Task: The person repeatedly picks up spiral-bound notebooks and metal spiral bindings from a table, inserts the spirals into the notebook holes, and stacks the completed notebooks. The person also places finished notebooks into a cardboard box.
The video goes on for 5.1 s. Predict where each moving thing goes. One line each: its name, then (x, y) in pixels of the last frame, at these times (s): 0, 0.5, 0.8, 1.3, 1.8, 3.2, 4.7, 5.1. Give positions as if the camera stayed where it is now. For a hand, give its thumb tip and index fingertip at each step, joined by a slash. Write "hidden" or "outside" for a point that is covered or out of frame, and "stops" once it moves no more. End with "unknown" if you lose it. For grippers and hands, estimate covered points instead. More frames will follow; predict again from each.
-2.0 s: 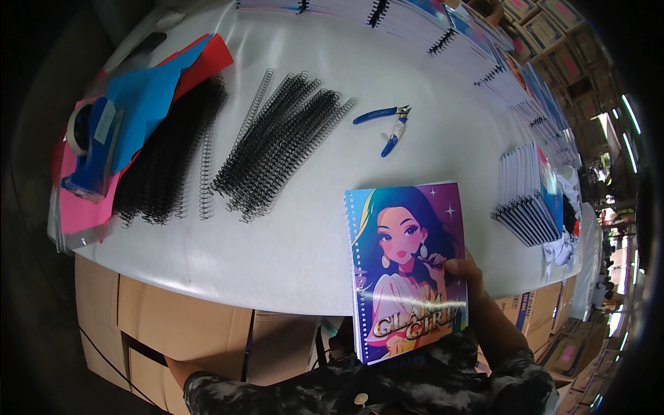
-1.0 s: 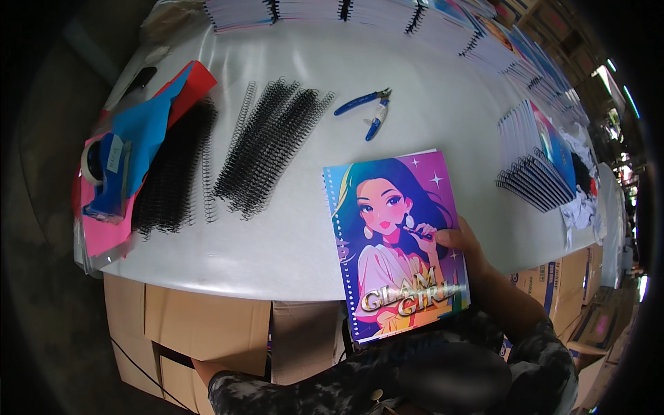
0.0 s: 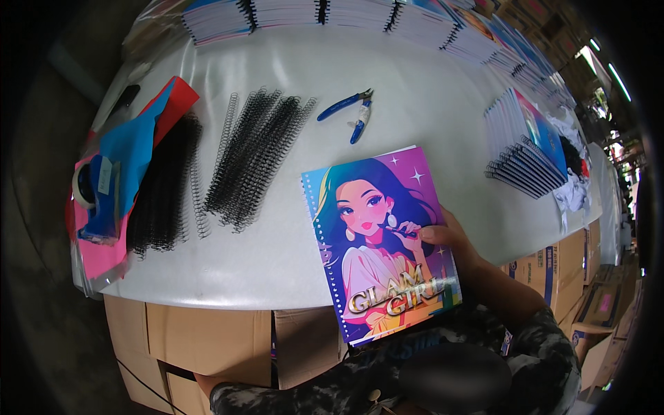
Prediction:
small stack of unbound Glam Girl notebooks: (382, 245) (389, 244) (391, 244) (391, 249) (425, 112) hidden (454, 145) (454, 145)
thick stack of unbound Glam Girl notebooks: hidden hidden hidden (161, 385) (128, 287) (453, 96) stops
blue-handled cutting pliers: (354, 108) (354, 108) (354, 108) (354, 108) (354, 108) hidden (322, 53) outside
Glam Girl notebook with blue-pink back: hidden hidden hidden hidden hidden (504, 154) (506, 226) (506, 225)
left hand: (198, 329)/(200, 336) (195, 324)/(197, 332) (191, 325)/(191, 335) (158, 394)/(164, 395) outside/(115, 373) (477, 188)/(491, 170) (323, 70)/(319, 58) outside
right hand: (430, 233)/(406, 200) (419, 233)/(404, 200) (413, 230)/(398, 200) (411, 230)/(395, 203) (436, 98)/(423, 100) (523, 213)/(560, 175) (520, 243)/(523, 229) (522, 240)/(522, 229)

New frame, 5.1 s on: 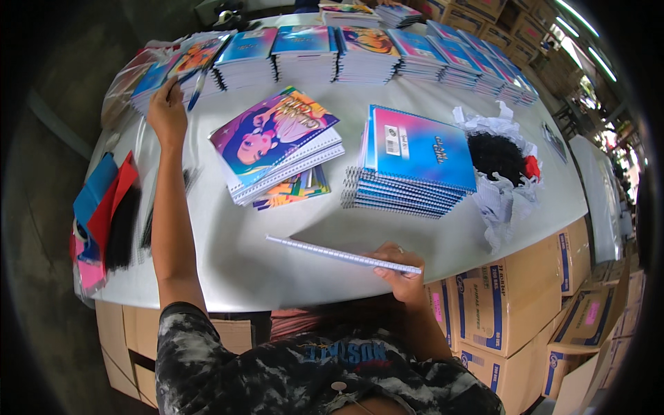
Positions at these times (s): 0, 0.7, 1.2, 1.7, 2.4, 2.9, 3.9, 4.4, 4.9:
blue-handled cutting pliers: (191, 85) (253, 141) stops
Glam Girl notebook with blue-pink back: (344, 255) (322, 241) (314, 234) (313, 231) (317, 237) (315, 242) (311, 278) (305, 287) (298, 287)
black spiral binding coil: hidden hidden hidden (169, 205) (216, 238) (212, 269) (219, 244) (218, 258) (232, 257)
left hand: (182, 90)/(183, 83) (278, 250)/(275, 228) (200, 216)/(192, 203) (171, 206)/(165, 201) (229, 211)/(235, 232) (226, 203)/(221, 233) (284, 292)/(241, 248) (307, 313)/(279, 276) (309, 305)/(278, 253)
right hand: (374, 269)/(370, 258) (354, 241)/(354, 232) (348, 233)/(344, 214) (347, 228)/(343, 209) (352, 240)/(347, 223) (351, 246)/(344, 229) (339, 280)/(329, 269) (333, 287)/(320, 276) (324, 284)/(310, 274)

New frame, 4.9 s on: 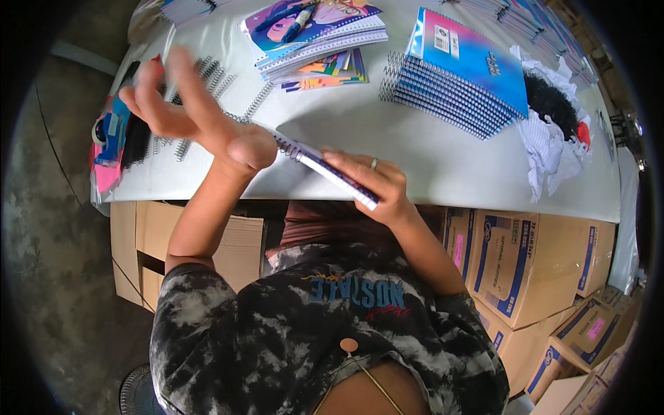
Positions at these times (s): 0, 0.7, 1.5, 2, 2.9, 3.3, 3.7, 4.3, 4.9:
Glam Girl notebook with blue-pink back: (316, 166) (302, 135) (384, 176) (422, 146) (466, 53) stops
black spiral binding coil: (249, 127) (278, 112) (425, 132) (459, 131) (476, 33) (471, 28) stops
Glam Girl notebook with blue-pink back: (311, 21) (311, 21) (311, 21) (311, 21) (311, 21) (311, 21) (317, 3) (350, 127) (349, 122)
left hand: (327, 203)/(302, 133) (350, 225)/(338, 154) (355, 111)/(363, 104) (392, 106)/(396, 103) (415, 36)/(399, 37) (317, 63)/(314, 37) (285, 11)/outside (299, 139)/(300, 123) (216, 86)/(213, 83)
right hand: (348, 173)/(334, 153) (328, 176)/(325, 143) (394, 124)/(392, 116) (443, 127)/(460, 113) (507, 90)/(508, 94) (505, 116)/(512, 108) (433, 86)/(457, 61) (385, 130)/(387, 120) (387, 130)/(385, 110)

